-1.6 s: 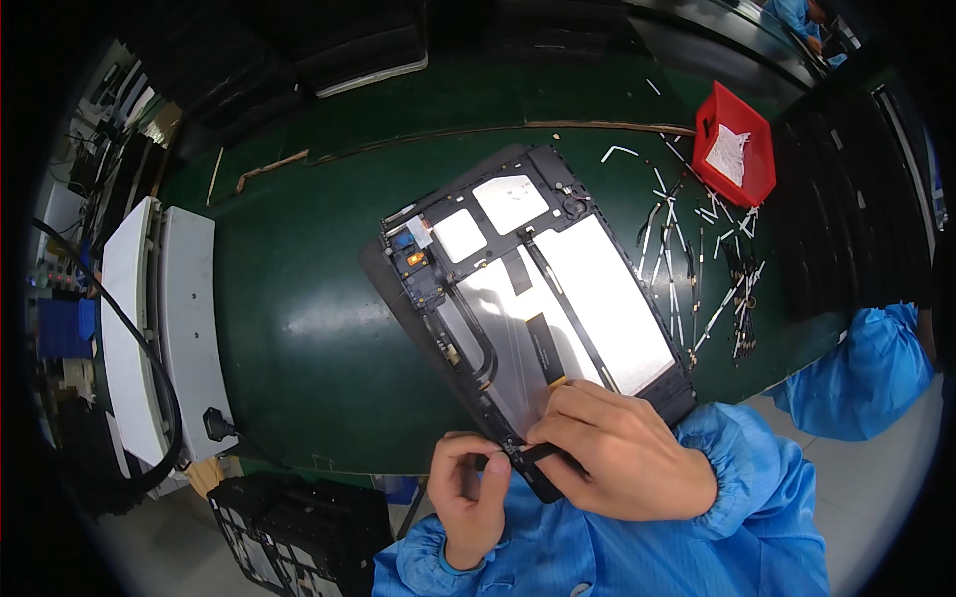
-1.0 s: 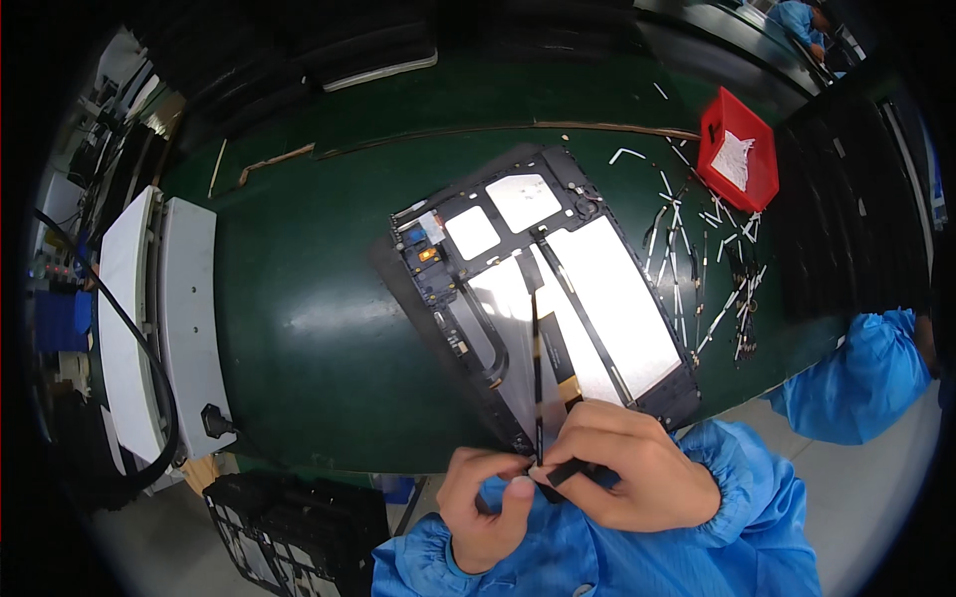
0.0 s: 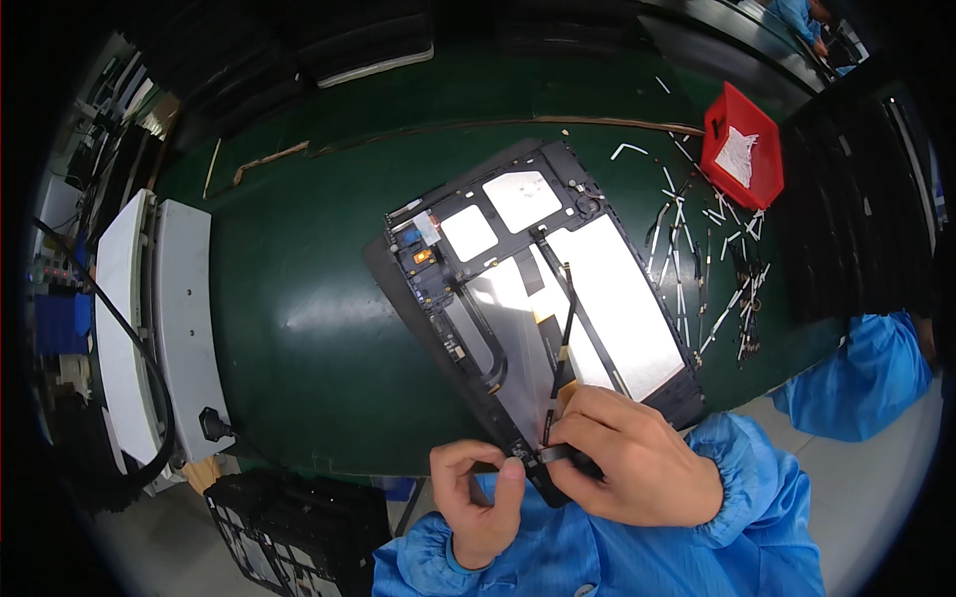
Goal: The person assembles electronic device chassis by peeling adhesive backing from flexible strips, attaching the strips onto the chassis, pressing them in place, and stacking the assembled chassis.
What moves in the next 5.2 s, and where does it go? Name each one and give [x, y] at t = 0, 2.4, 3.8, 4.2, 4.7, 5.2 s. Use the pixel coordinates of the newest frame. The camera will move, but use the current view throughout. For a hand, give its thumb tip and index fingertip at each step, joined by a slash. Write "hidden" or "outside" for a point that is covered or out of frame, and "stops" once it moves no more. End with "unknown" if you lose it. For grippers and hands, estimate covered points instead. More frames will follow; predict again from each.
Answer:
thin black flex strip: [563, 355] hidden [513, 405] [535, 396] [534, 396] [530, 389]
left hand: [516, 462]/[484, 449] [520, 504]/[521, 478] [525, 427]/[521, 407] [533, 379]/[535, 365] [530, 376]/[535, 365] [530, 375]/[526, 348]
right hand: [561, 461]/[560, 439] [580, 497]/[548, 488] [585, 465]/[560, 444] [584, 468]/[556, 448] [583, 470]/[554, 451] [574, 468]/[552, 454]

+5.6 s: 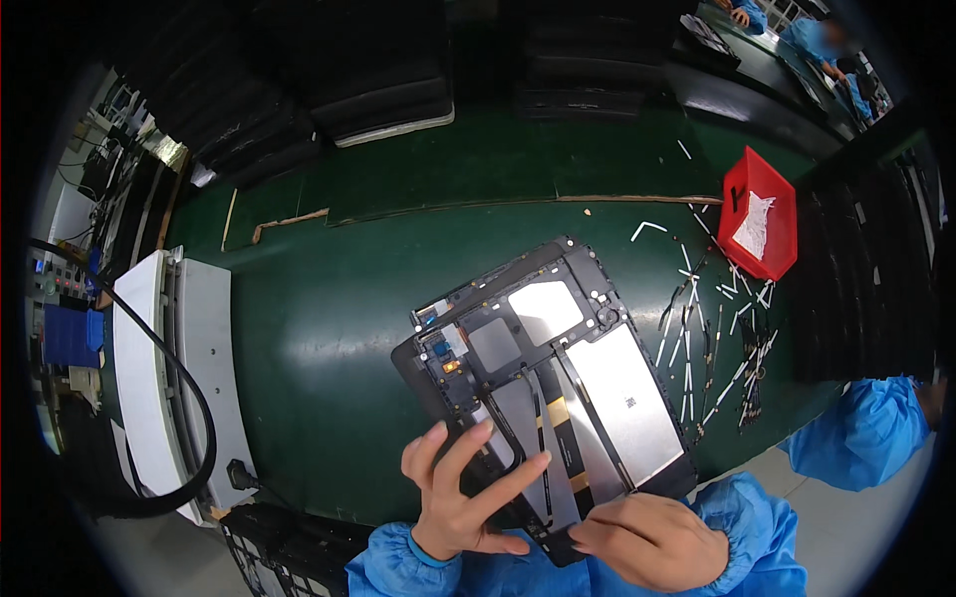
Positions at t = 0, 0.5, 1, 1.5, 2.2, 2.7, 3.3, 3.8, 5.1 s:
black tablet chassis with silver panels: [550, 388] [550, 388] [541, 397] [727, 110] outside outside outside hidden hidden
thin black flex strip: [542, 452] [542, 446] [526, 446] [705, 160] hidden hidden hidden hidden hidden
thin black flex strip: hidden hidden hidden hidden hidden [695, 358] [732, 379] [677, 503] [572, 431]
black tweezers: hidden hidden hidden hidden hidden [694, 369] [702, 447] [700, 530] [560, 495]
left hand: [543, 548]/[536, 466] [531, 480]/[530, 404] [520, 533]/[442, 450] [420, 512]/[352, 372] [368, 377]/[326, 334] [409, 451]/[359, 404] [642, 528]/[646, 481] [644, 539]/[638, 528] [498, 522]/[513, 518]
right hand: [570, 564]/[566, 524] [555, 585]/[553, 514] [643, 442]/[650, 392] [856, 167]/[818, 102] outside [689, 381]/[710, 376] [731, 413]/[720, 424] [678, 544]/[675, 526] [546, 501]/[553, 487]

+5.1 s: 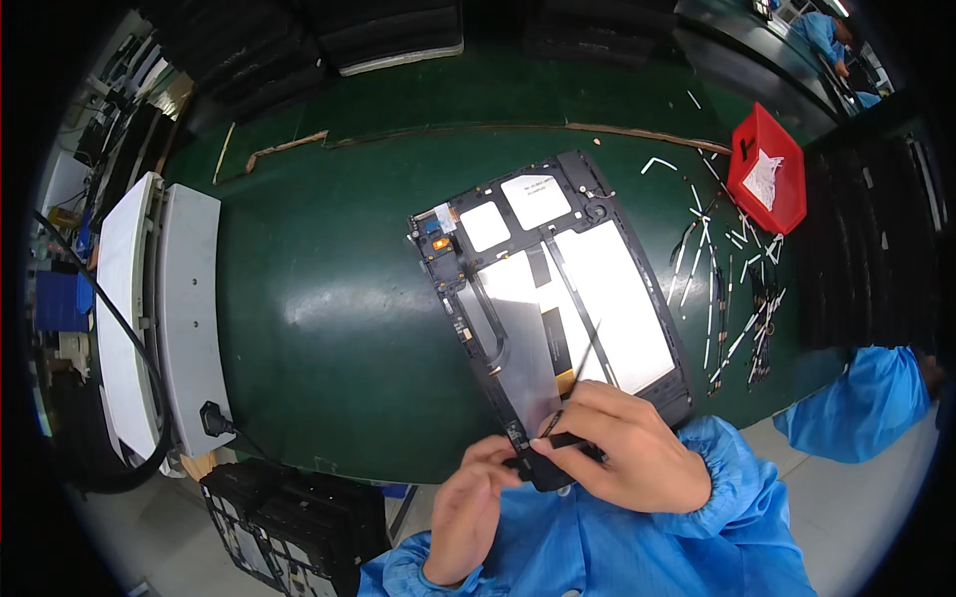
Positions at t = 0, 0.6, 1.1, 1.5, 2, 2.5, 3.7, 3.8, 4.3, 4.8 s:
thin black flex strip: [580, 366] [553, 359] [526, 345] [508, 344] [519, 451] [522, 461] [527, 405] [527, 406] [527, 407] [532, 387]
black tweezers: [565, 440] [553, 434] [547, 436] [539, 436] [546, 457] [586, 466] hidden hidden hidden hidden
left hand: [492, 474]/[509, 471] [505, 439]/[478, 418] [502, 445]/[467, 426] [516, 442]/[466, 418] [496, 469]/[497, 447] [527, 482]/[522, 459] [519, 399]/[513, 382] [519, 396]/[514, 379] [520, 397]/[519, 382] [531, 362]/[537, 344]
right hand: [549, 448]/[557, 431] [546, 447]/[547, 424] [548, 447]/[544, 422] [548, 448]/[541, 423] [526, 465]/[536, 439] [554, 479]/[531, 445] [577, 457]/[560, 439] [569, 455]/[552, 435] [566, 457]/[542, 435] [566, 459]/[541, 444]

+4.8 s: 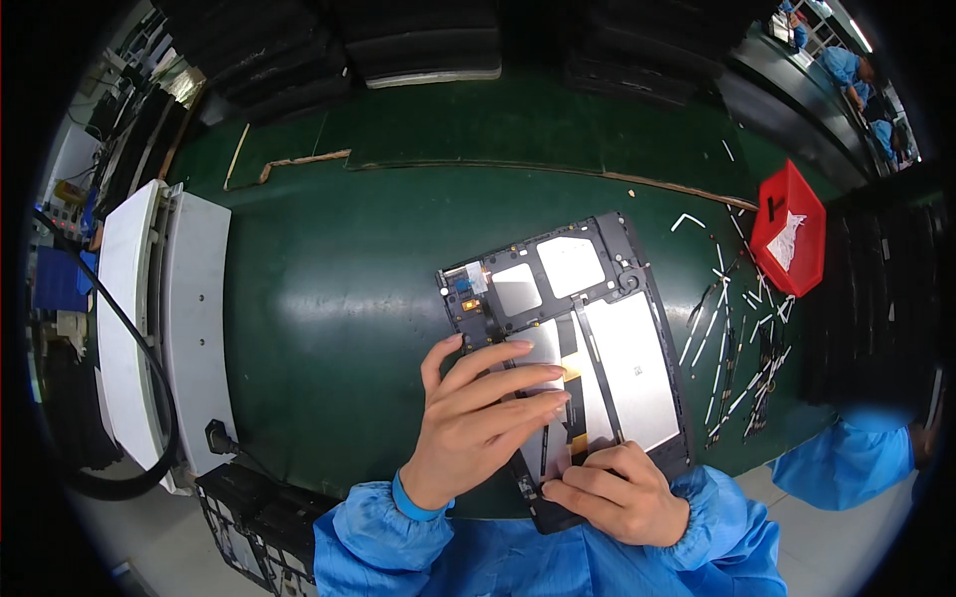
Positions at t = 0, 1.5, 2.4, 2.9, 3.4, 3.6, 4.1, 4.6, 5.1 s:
black tablet chassis with silver panels: [568, 358] [568, 358] [568, 358] [636, 357] outside outside outside hidden hidden
thin black flex strip: [545, 433] [544, 401] [533, 402] [599, 390] hidden hidden hidden hidden hidden
black tweezers: hidden hidden hidden [777, 419] hidden hidden hidden [727, 337] [742, 390]
left hand: [549, 416]/[558, 400] [549, 423]/[538, 362] [503, 442]/[450, 381] [514, 546]/[492, 379] [461, 304]/[403, 236] [453, 297]/[406, 232] [453, 287]/[441, 237] [428, 279]/[433, 235] [555, 423]/[544, 375]
right hand: [571, 502]/[550, 489] [552, 531]/[563, 454] [666, 402]/[692, 356] [734, 419]/[744, 340] unknown

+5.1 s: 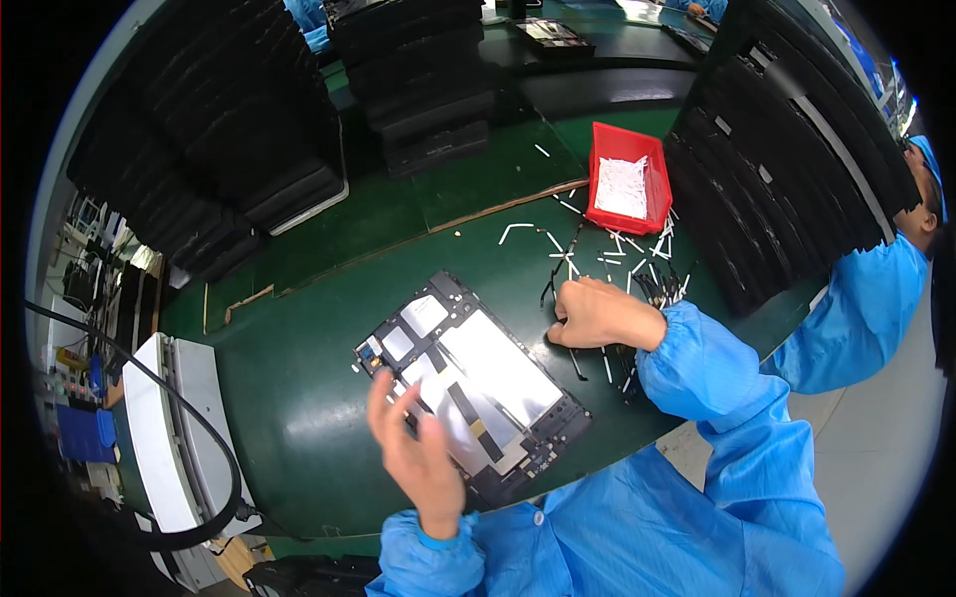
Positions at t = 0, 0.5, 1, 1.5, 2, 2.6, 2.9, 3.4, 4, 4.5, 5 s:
thin black flex strip: [562, 321] [587, 380] [578, 481] [520, 380] [483, 398] [468, 412] [443, 415] [442, 415] [472, 499] [450, 495] [427, 490]
black tweezers: [592, 338] [612, 388] [581, 491] [509, 446] [492, 458] [490, 465] [488, 466] [484, 467] [482, 503] hidden hidden
white adhesive backing piece: hidden hidden hidden hidden hidden hidden hidden hidden [473, 506] [471, 536] hidden
left hand: [420, 416]/[402, 386] [571, 473]/[588, 467] [548, 511]/[544, 501] [492, 522]/[471, 483] [466, 489]/[454, 476] [454, 479]/[447, 462] [462, 480]/[450, 463] [468, 480]/[454, 469] [479, 514]/[475, 503] [458, 495]/[443, 473] [445, 471]/[436, 465]
right hand: [556, 329]/[579, 324] [591, 409]/[599, 415] [548, 509]/[545, 498] [489, 455]/[498, 446] [482, 464]/[488, 454] [491, 474]/[484, 461] [492, 474]/[481, 460] [487, 473]/[478, 459] [478, 500]/[474, 485] [500, 506]/[471, 500] [641, 230]/[641, 208]

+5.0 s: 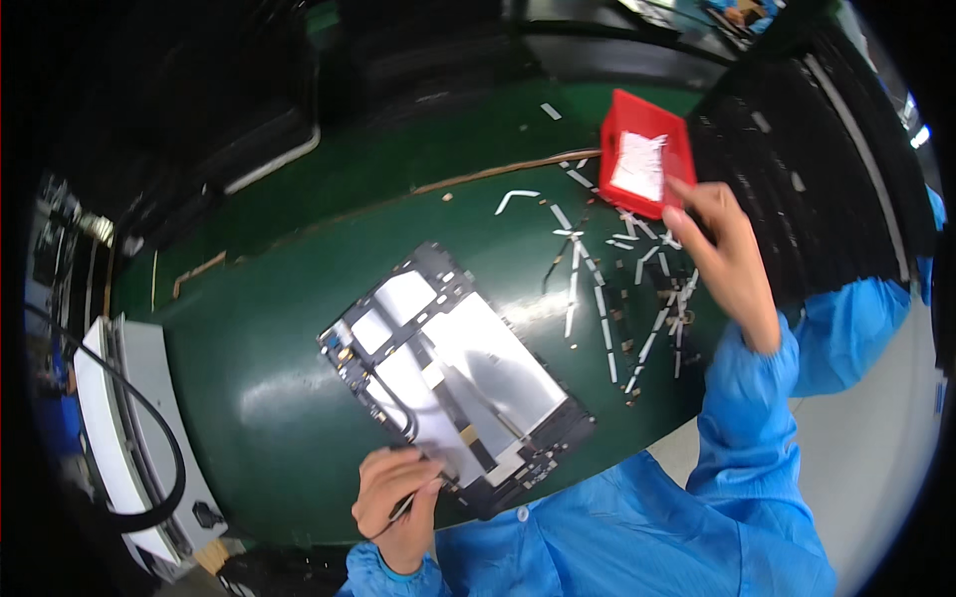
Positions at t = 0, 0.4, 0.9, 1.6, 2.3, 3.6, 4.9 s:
black tablet chassis with silver panels: [451, 379] [451, 379] [451, 379] [451, 379] [451, 379] [451, 379] outside
thin black flex strip: [411, 500] [437, 462] [440, 462] [451, 432] [447, 433] [435, 412] [558, 21]
left hand: [431, 479]/[421, 474] [439, 463]/[433, 449] [441, 465]/[436, 451] [447, 416]/[445, 408] [446, 419]/[443, 409] [455, 443]/[427, 382] [378, 325]/[357, 276]
right hand: [672, 217]/[670, 191] [496, 483]/[475, 469] [501, 484]/[477, 472] [506, 486]/[478, 473] unknown

